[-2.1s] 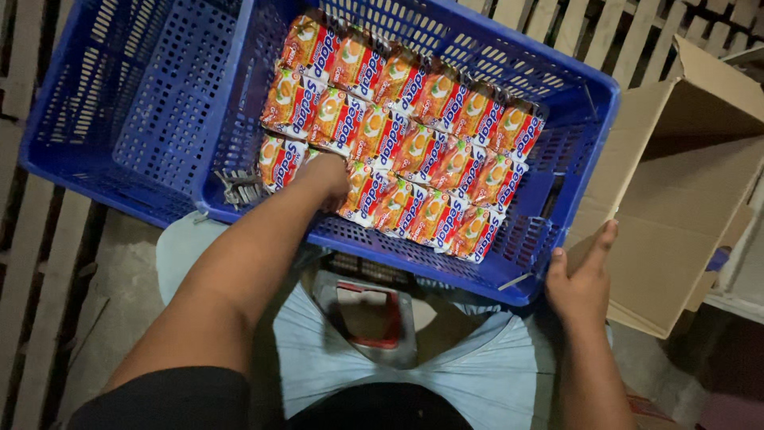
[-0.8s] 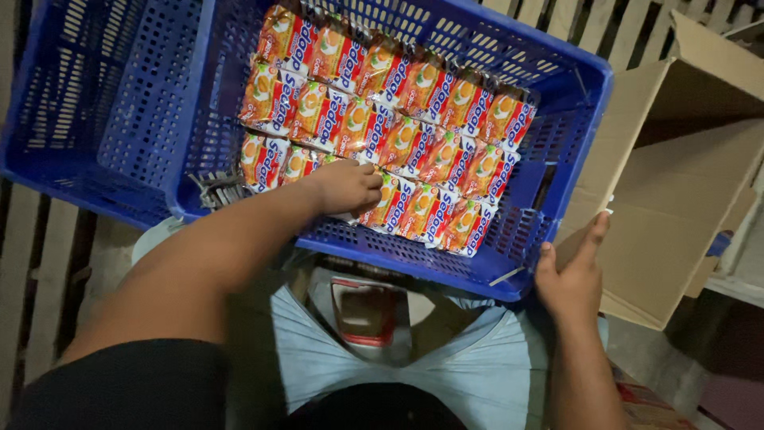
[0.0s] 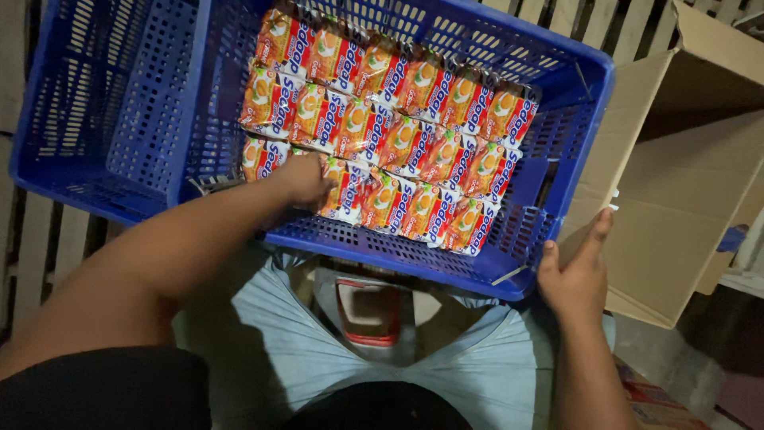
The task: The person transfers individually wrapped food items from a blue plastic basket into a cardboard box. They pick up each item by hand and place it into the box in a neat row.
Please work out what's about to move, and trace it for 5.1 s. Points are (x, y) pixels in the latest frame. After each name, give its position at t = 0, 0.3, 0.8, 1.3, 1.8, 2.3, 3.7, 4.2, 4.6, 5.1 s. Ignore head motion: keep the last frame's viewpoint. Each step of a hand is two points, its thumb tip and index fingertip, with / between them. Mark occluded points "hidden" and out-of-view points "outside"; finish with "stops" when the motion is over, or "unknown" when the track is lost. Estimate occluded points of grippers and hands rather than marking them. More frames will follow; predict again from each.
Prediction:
red and white Sedaap noodle packet: hidden hidden hidden (615, 187) (615, 187) (634, 172) (293, 178) (294, 174) (301, 180) (299, 180)
left hand: (336, 191)/(316, 184) (342, 186)/(320, 185) (420, 250)/(396, 246) (413, 236)/(399, 233) (399, 232)/(382, 229) (401, 235)/(389, 229) (272, 171)/(259, 147) (280, 170)/(273, 153) (289, 177)/(275, 164) (275, 198)/(275, 180)
right hand: (551, 247)/(609, 211) (551, 244)/(610, 208) (559, 248)/(616, 214) (654, 241)/(651, 230) (638, 171)/(613, 180) (642, 171)/(627, 163) (560, 230)/(647, 202) (545, 233)/(617, 199) stops

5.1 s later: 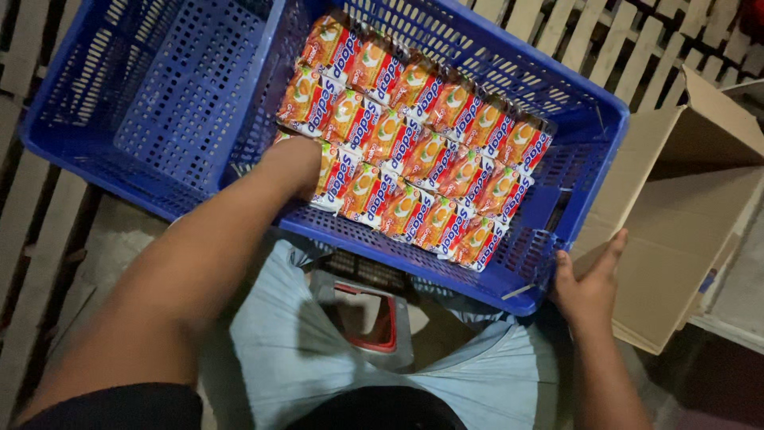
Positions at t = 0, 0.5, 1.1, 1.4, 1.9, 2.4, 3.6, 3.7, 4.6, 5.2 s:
red and white Sedaap noodle packet: (603, 234) (603, 234) (603, 234) (603, 234) (603, 234) (595, 228) (582, 289) (553, 288) (307, 148) (303, 156)
left hand: (307, 191)/(307, 174) (319, 183)/(343, 152) (438, 258)/(440, 251) (461, 259)/(446, 246) (455, 246)/(437, 241) (449, 243)/(434, 240) (500, 264)/(503, 252) (518, 281)/(521, 247) (283, 171)/(282, 133) (313, 169)/(290, 133)
right hand: (563, 254)/(625, 229) (562, 255)/(624, 232) (561, 253)/(624, 227) (562, 251)/(620, 227) (630, 247)/(639, 227) (620, 205)/(592, 223) (571, 319)/(599, 279) (539, 314)/(570, 273) (558, 262)/(601, 239) (557, 263)/(609, 240)

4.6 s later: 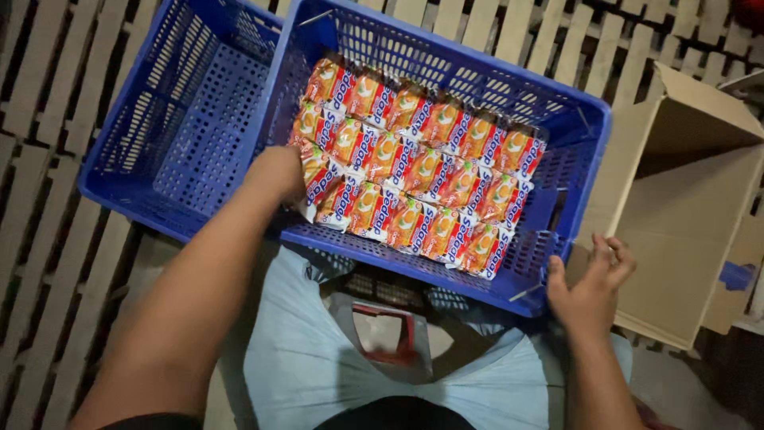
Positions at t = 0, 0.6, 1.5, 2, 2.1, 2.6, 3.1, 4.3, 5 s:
red and white Sedaap noodle packet: (315, 177) (312, 184) (302, 185) stops
red and white Sedaap noodle packet: (605, 250) (605, 250) (605, 250) (605, 250) (605, 250) (605, 250) (579, 250) (539, 286) (493, 197)
left hand: (295, 198)/(293, 166) (322, 195)/(300, 165) (353, 203)/(339, 183) (465, 267)/(451, 258) (468, 267)/(452, 263) (468, 266)/(453, 262) (461, 264)/(450, 261) (508, 299)/(508, 254) (473, 202)/(457, 171)
right hand: (557, 261)/(596, 235) (555, 262)/(602, 234) (554, 262)/(609, 236) (612, 264)/(627, 236) (646, 270)/(647, 244) (670, 256)/(652, 244) (571, 225)/(570, 251) (536, 308)/(556, 273) (569, 289)/(608, 256)

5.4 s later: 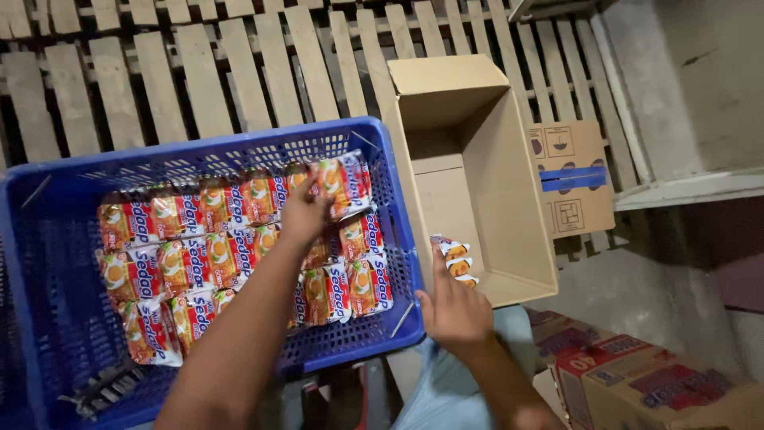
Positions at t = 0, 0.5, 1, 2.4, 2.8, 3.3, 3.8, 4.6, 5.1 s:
red and white Sedaap noodle packet: (451, 248) (451, 248) (451, 248) (468, 214) (513, 248) (432, 286) (345, 295) (294, 193) (305, 188)
left hand: (334, 199)/(323, 179) (340, 183)/(335, 189) (342, 321)/(335, 322) (335, 321)/(325, 317) (339, 331)/(341, 321) (348, 335)/(337, 290) (319, 310)/(299, 278) (274, 201)/(266, 180) (283, 214)/(248, 189)
right hand: (421, 293)/(437, 248) (419, 296)/(439, 255) (420, 293)/(439, 245) (491, 219)/(480, 203) (533, 288)/(527, 240) (434, 339)/(451, 269) (378, 328)/(393, 270) (414, 291)/(438, 242) (410, 292)/(434, 242)

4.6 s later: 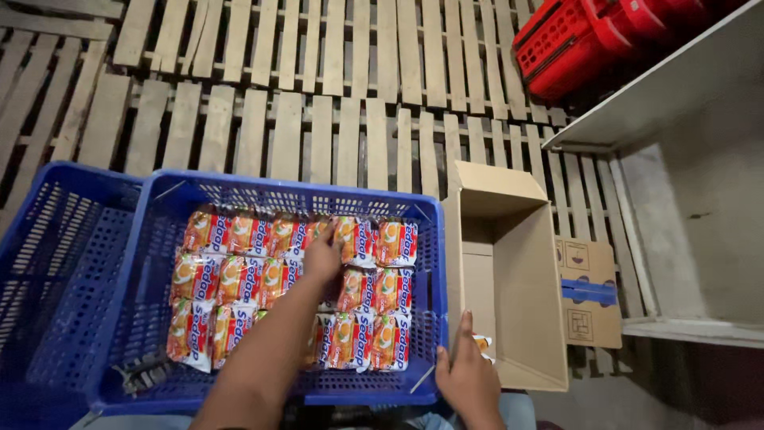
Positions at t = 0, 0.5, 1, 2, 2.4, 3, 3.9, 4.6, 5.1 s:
red and white Sedaap noodle packet: (482, 344) (482, 344) (482, 344) (462, 326) (511, 309) (438, 356) (287, 311) (322, 235) (320, 235)
left hand: (339, 242)/(335, 224) (348, 254)/(324, 228) (348, 360)/(344, 368) (362, 353)/(350, 367) (365, 364)/(356, 370) (357, 365)/(361, 344) (277, 327)/(262, 296) (309, 236)/(304, 217) (326, 268)/(317, 246)
right hand: (441, 350)/(469, 311) (437, 350)/(466, 311) (436, 350)/(467, 307) (459, 315)/(472, 329) (530, 326)/(519, 318) (448, 397)/(461, 356) (445, 350)/(470, 309) stops

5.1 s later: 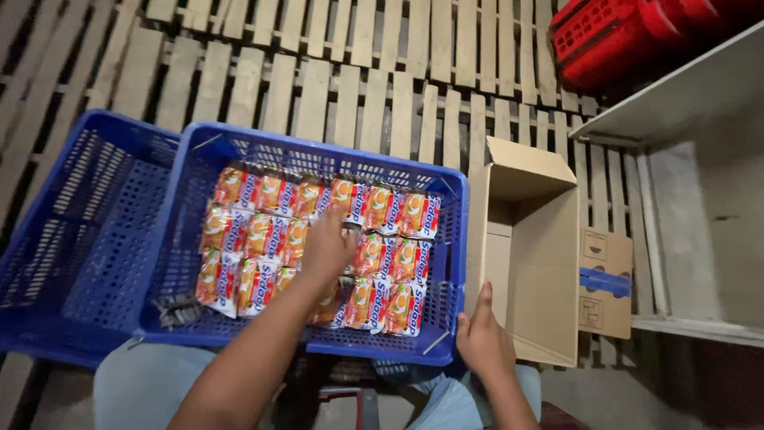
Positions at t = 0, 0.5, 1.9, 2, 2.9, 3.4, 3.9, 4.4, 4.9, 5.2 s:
red and white Sedaap noodle packet: (492, 332) (492, 332) (492, 332) (492, 332) (527, 299) (490, 338) (377, 320) (277, 232) (304, 191) (309, 192)
left hand: (356, 230)/(348, 208) (361, 319)/(354, 308) (356, 315)/(346, 320) (361, 315)/(351, 317) (371, 317)/(359, 325) (388, 338)/(395, 321) (358, 325)/(348, 285) (260, 236)/(255, 212) (294, 185)/(291, 173) (300, 188)/(293, 175)
right hand: (462, 316)/(488, 282) (460, 316)/(487, 278) (541, 301)/(534, 292) (536, 300)/(529, 298) (538, 315)/(536, 284) (499, 369)/(521, 328) (440, 337)/(451, 307) (457, 307)/(491, 283) (455, 313)/(490, 288) (454, 312)/(490, 289)

